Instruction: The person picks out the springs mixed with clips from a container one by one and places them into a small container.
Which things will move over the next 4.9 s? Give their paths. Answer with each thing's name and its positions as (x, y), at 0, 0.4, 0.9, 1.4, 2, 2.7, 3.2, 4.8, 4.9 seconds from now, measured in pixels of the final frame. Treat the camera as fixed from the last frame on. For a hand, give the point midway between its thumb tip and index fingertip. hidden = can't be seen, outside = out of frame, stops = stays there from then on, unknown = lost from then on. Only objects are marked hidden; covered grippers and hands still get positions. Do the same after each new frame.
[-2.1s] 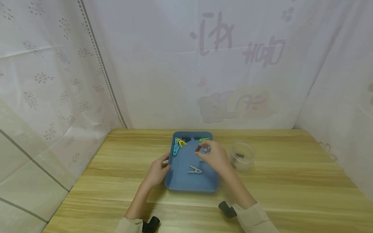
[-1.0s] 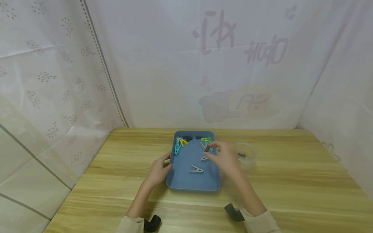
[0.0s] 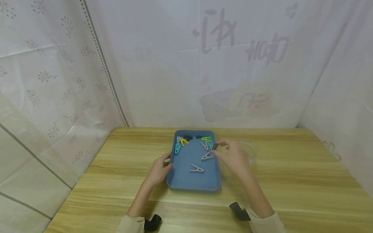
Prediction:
small dark metal spring: (215, 146) (218, 146) (223, 144) (225, 144) (232, 143) (241, 143) (245, 143) (245, 148) (245, 148)
right hand: (221, 148) (224, 146) (230, 145) (233, 145) (239, 143) (247, 143) (251, 144) (251, 151) (250, 152)

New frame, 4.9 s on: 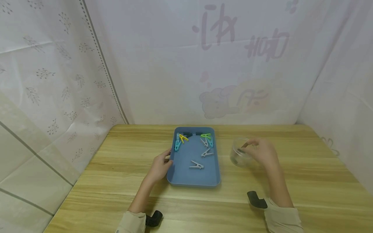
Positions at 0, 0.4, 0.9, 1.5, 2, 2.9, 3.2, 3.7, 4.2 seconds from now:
right hand: (250, 148) (249, 147) (254, 143) (254, 141) (253, 140) (245, 138) (242, 136) (235, 134) (229, 134)

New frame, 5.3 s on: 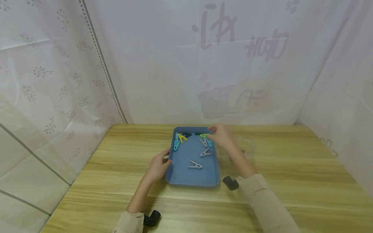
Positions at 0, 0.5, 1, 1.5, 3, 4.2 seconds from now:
right hand: (214, 133) (209, 132) (207, 133) (207, 133) (205, 135) (204, 135)

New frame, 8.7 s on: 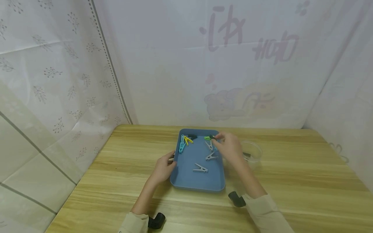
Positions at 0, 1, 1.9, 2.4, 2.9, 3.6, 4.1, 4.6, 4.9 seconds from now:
small dark metal spring: (213, 137) (219, 140) (223, 139) (226, 139) (231, 139) (239, 139) (245, 139) (250, 139) (252, 140)
right hand: (221, 140) (227, 141) (231, 141) (234, 141) (239, 141) (248, 141) (254, 141) (259, 141) (260, 141)

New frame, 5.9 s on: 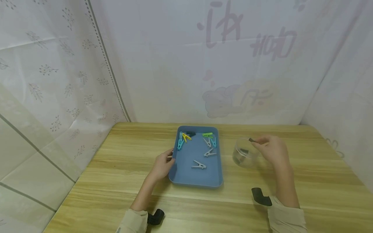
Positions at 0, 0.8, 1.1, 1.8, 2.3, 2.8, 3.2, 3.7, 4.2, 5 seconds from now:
small dark metal spring: (252, 140) (250, 152) hidden hidden hidden hidden hidden hidden hidden hidden
right hand: (261, 143) (258, 144) (259, 143) (260, 140) (256, 138) (248, 136) (242, 136) (234, 136) (228, 134) (221, 136)

